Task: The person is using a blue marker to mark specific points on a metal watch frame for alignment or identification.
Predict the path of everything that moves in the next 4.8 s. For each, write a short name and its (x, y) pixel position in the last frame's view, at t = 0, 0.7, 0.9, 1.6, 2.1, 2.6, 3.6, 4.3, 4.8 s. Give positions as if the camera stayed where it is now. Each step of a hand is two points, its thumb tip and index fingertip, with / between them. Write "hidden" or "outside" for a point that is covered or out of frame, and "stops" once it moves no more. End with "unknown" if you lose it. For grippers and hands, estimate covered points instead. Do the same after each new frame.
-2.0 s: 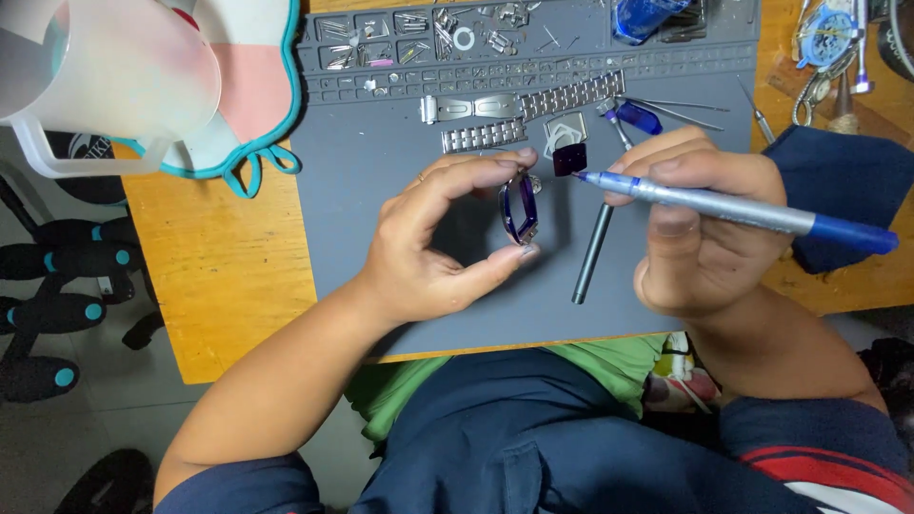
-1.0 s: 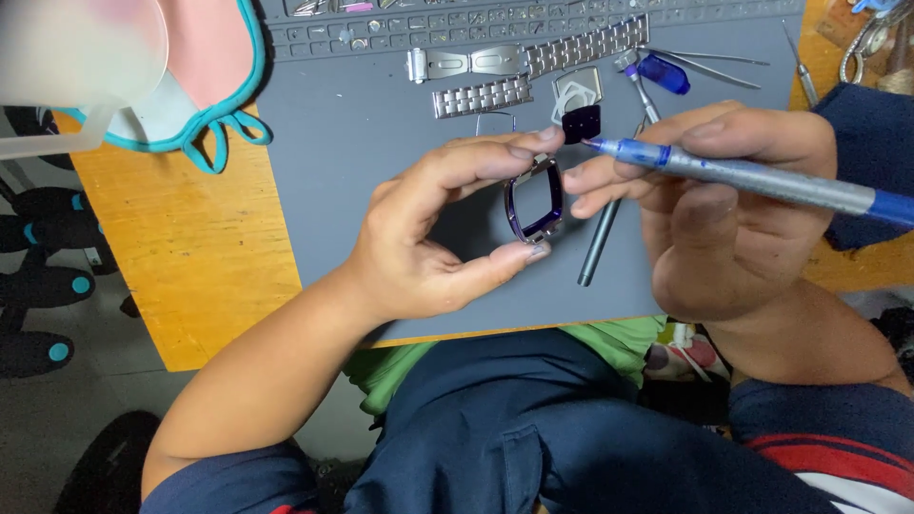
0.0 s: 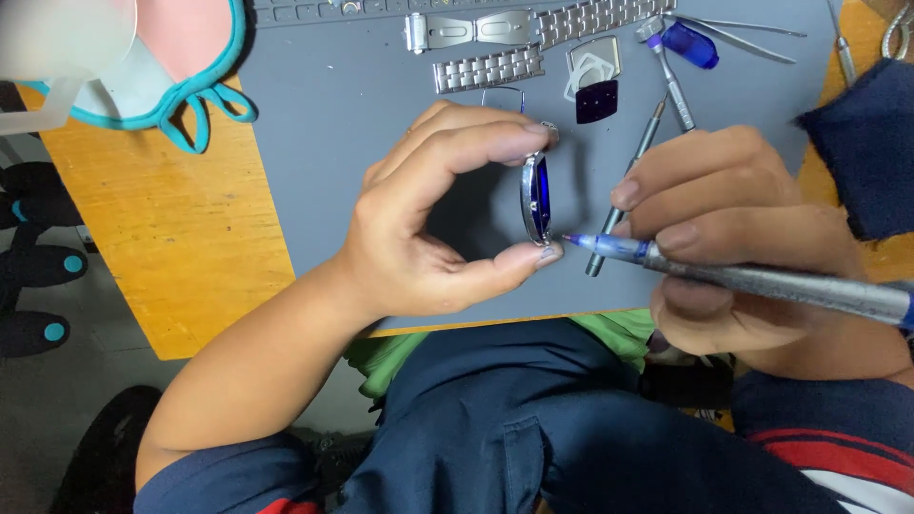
metal watch case frame: (537, 197) (537, 197) (535, 196) (534, 194) (532, 186) (548, 198) (568, 180) (558, 184) (551, 181)
blue and silver marker: (743, 278) (724, 288) (721, 289) (712, 310) (727, 298) (763, 130) (775, 213) (747, 229) (730, 222)
left hand: (558, 249)/(533, 140) (555, 243)/(537, 138) (555, 243)/(536, 138) (555, 241)/(531, 138) (548, 239)/(524, 125) (550, 257)/(531, 146) (557, 220)/(540, 114) (560, 231)/(548, 121) (558, 238)/(549, 122)
right hand: (659, 268)/(680, 241) (651, 285)/(651, 247) (651, 284)/(650, 248) (636, 303)/(642, 260) (650, 270)/(686, 250) (755, 142)/(742, 97) (713, 212)/(755, 169) (672, 214)/(713, 178) (671, 216)/(689, 169)

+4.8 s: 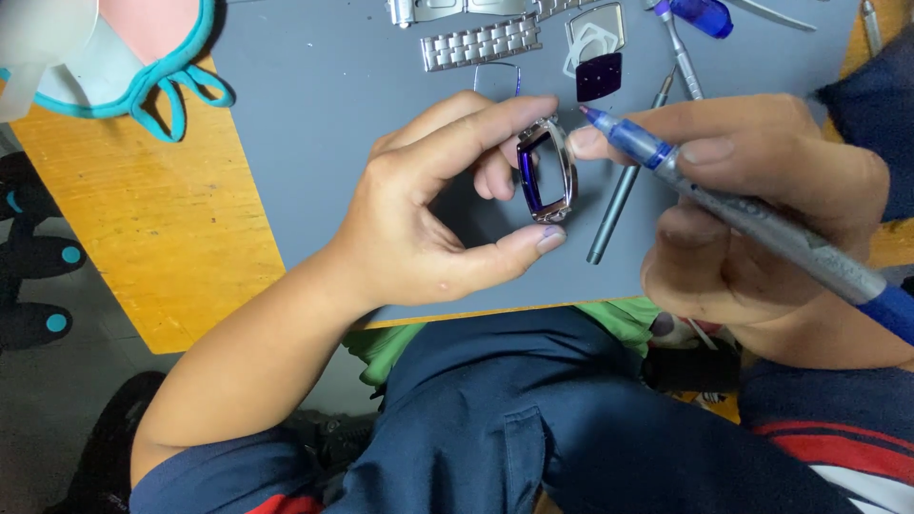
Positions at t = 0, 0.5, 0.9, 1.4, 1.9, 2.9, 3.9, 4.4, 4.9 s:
metal watch case frame: (546, 170) (539, 165) (542, 171) (551, 190) (553, 193) (551, 190) (548, 187) stops
blue and silver marker: (745, 217) (728, 233) (722, 239) (739, 234) (735, 245) (728, 248) (727, 262) (727, 274) (724, 284)
left hand: (554, 231)/(543, 103) (547, 229)/(550, 109) (556, 234)/(555, 112) (559, 235)/(557, 118) (559, 229)/(563, 126) (556, 223)/(563, 125) (556, 218)/(558, 123) (554, 215)/(555, 118) (552, 213)/(553, 117)
right hand: (679, 209)/(700, 156) (658, 214)/(652, 169) (646, 219)/(632, 172) (683, 242)/(686, 194) (667, 230)/(673, 193) (655, 229)/(660, 196) (651, 248)/(660, 216) (657, 260)/(656, 226) (650, 281)/(646, 237)

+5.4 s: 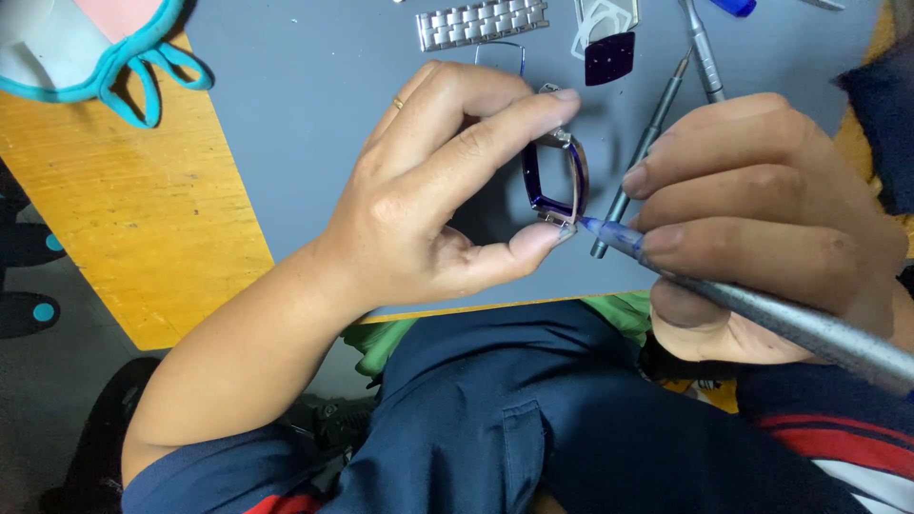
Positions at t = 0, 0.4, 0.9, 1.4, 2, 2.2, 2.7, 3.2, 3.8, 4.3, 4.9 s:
metal watch case frame: (554, 177) (555, 175) (555, 177) (557, 181) (560, 186) (561, 190) (559, 185) (563, 194) stops
blue and silver marker: (748, 303) (745, 301) (745, 294) (746, 288) (746, 285) (746, 282) (747, 293) (748, 278) (745, 273) (745, 262) (748, 258)
left hand: (565, 217)/(563, 102) (564, 214)/(562, 100) (563, 213)/(565, 102) (567, 220)/(568, 108) (566, 228)/(568, 112) (567, 232)/(571, 116) (566, 226)/(571, 111) (564, 237)/(573, 123) (562, 236)/(575, 124) stops
right hand: (665, 294)/(661, 245) (654, 297)/(648, 248) (654, 292)/(659, 243) (653, 280)/(671, 235) (656, 276)/(675, 231) (649, 260)/(677, 226) (656, 283)/(670, 245) (658, 254)/(687, 221) (661, 229)/(685, 218) (652, 230)/(681, 212) (651, 246)/(684, 233)

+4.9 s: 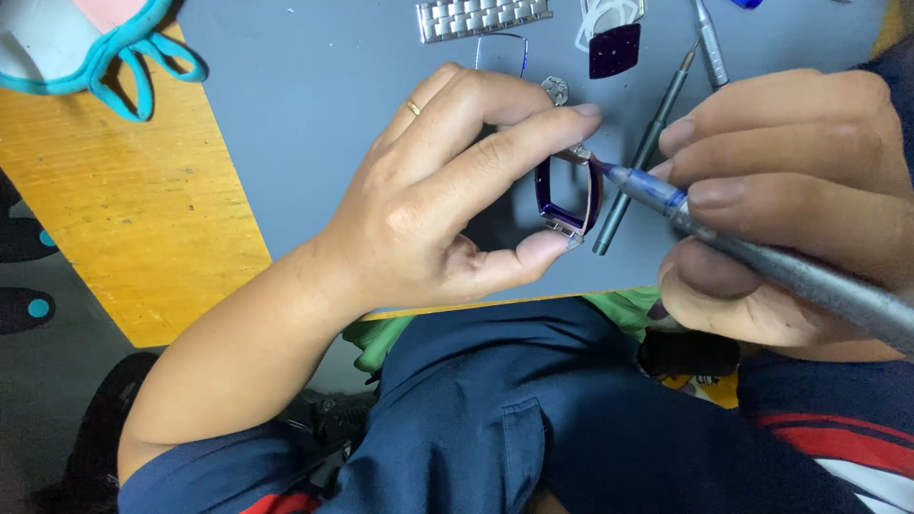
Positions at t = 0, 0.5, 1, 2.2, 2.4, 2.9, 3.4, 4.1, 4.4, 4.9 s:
metal watch case frame: (568, 193) (565, 179) (564, 173) (559, 166) (558, 163) (562, 158) (562, 170) (553, 151) (552, 150) (559, 171)
blue and silver marker: (757, 254) (767, 253) (767, 301) (751, 302) (750, 299) (792, 209) (819, 129) (810, 134) (813, 132) (816, 220)
left hand: (569, 236)/(583, 120) (570, 228)/(577, 103) (577, 226)/(573, 92) (573, 215)/(561, 89) (575, 214)/(564, 88) (563, 200)/(564, 71) (569, 208)/(567, 82) (570, 197)/(555, 75) (570, 197)/(550, 75) (585, 223)/(564, 94)
right hand: (656, 241)/(691, 228) (679, 250)/(744, 214) (691, 297)/(716, 257) (667, 306)/(671, 250) (672, 306)/(683, 253) (714, 203)/(724, 140) (749, 153)/(761, 55) (743, 145)/(738, 57) (750, 149)/(747, 58) (769, 226)/(774, 169)

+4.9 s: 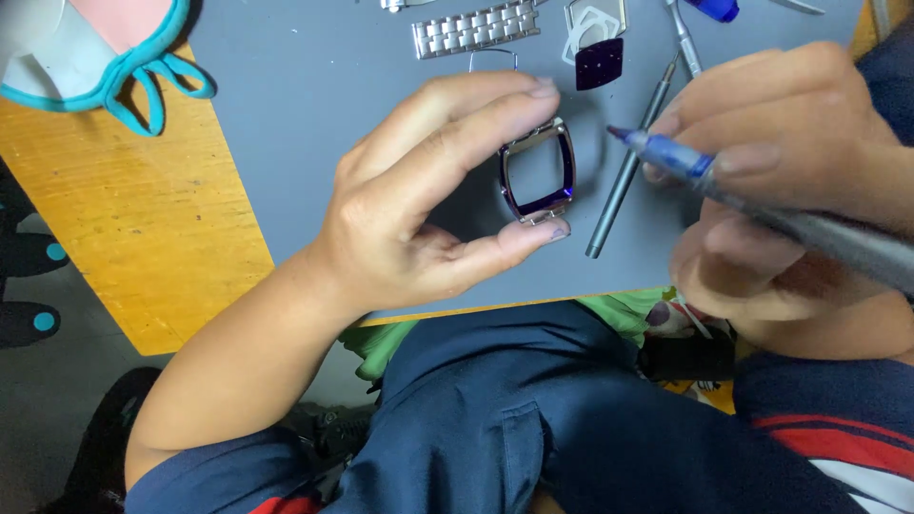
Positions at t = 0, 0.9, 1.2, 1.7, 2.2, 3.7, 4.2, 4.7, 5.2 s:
metal watch case frame: (538, 171) (541, 178) (542, 198) (542, 216) (542, 215) (545, 218) (544, 216) (543, 213) (541, 208)
blue and silver marker: (764, 210) (743, 243) (767, 231) (775, 270) (765, 271) (758, 255) (752, 269) (750, 291) (744, 306)
left hand: (565, 219)/(538, 103) (559, 221)/(550, 107) (554, 262)/(559, 124) (543, 285)/(563, 143) (543, 284)/(565, 144) (551, 285)/(569, 149) (551, 280)/(568, 145) (551, 279)/(562, 139) (546, 272)/(559, 138)
right hand: (724, 216)/(727, 166) (666, 225)/(663, 185) (707, 228)/(767, 200) (694, 278)/(714, 238) (683, 264)/(702, 231) (669, 242)/(712, 212) (665, 252)/(711, 225) (700, 294)/(694, 255) (699, 321)/(674, 265)

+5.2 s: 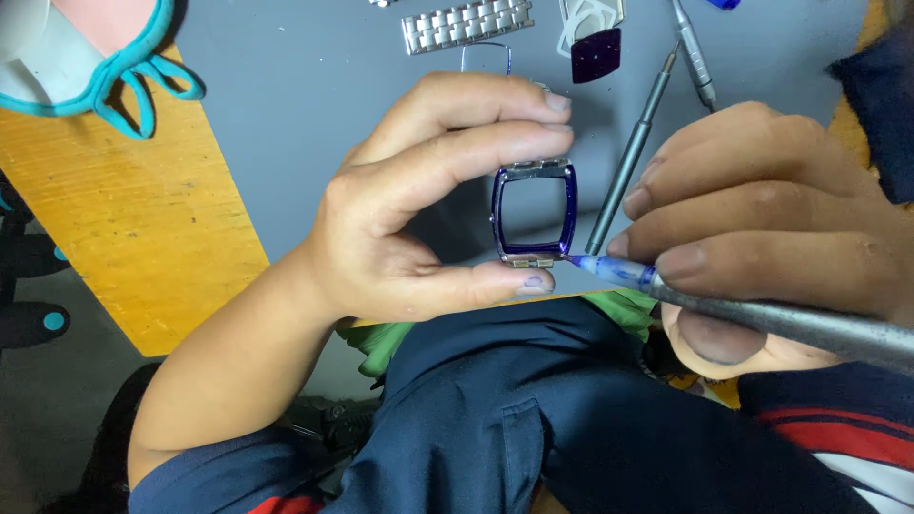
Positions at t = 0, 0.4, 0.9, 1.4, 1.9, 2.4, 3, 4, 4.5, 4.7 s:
metal watch case frame: (534, 213) (532, 212) (533, 211) (535, 211) (526, 287) (516, 311) (513, 299) (531, 264) (525, 295) (535, 272)
blue and silver marker: (744, 313) (740, 300) (738, 309) (745, 308) (632, 258) (585, 281) (582, 273) (600, 259) (595, 281) (604, 260)
left hand: (540, 278)/(552, 140) (540, 277)/(552, 140) (541, 279)/(551, 138) (546, 280)/(554, 137) (510, 352)/(564, 237) (502, 373)/(501, 282) (504, 360)/(522, 271) (522, 301)/(566, 224) (511, 334)/(553, 272) (516, 315)/(553, 264)
right hand: (698, 328)/(673, 269) (694, 316)/(685, 261) (688, 324)/(675, 270) (692, 306)/(714, 268) (584, 318)/(594, 254) (545, 331)/(539, 283) (528, 360)/(543, 275) (548, 279)/(570, 257) (537, 301)/(562, 279) (537, 286)/(578, 260)

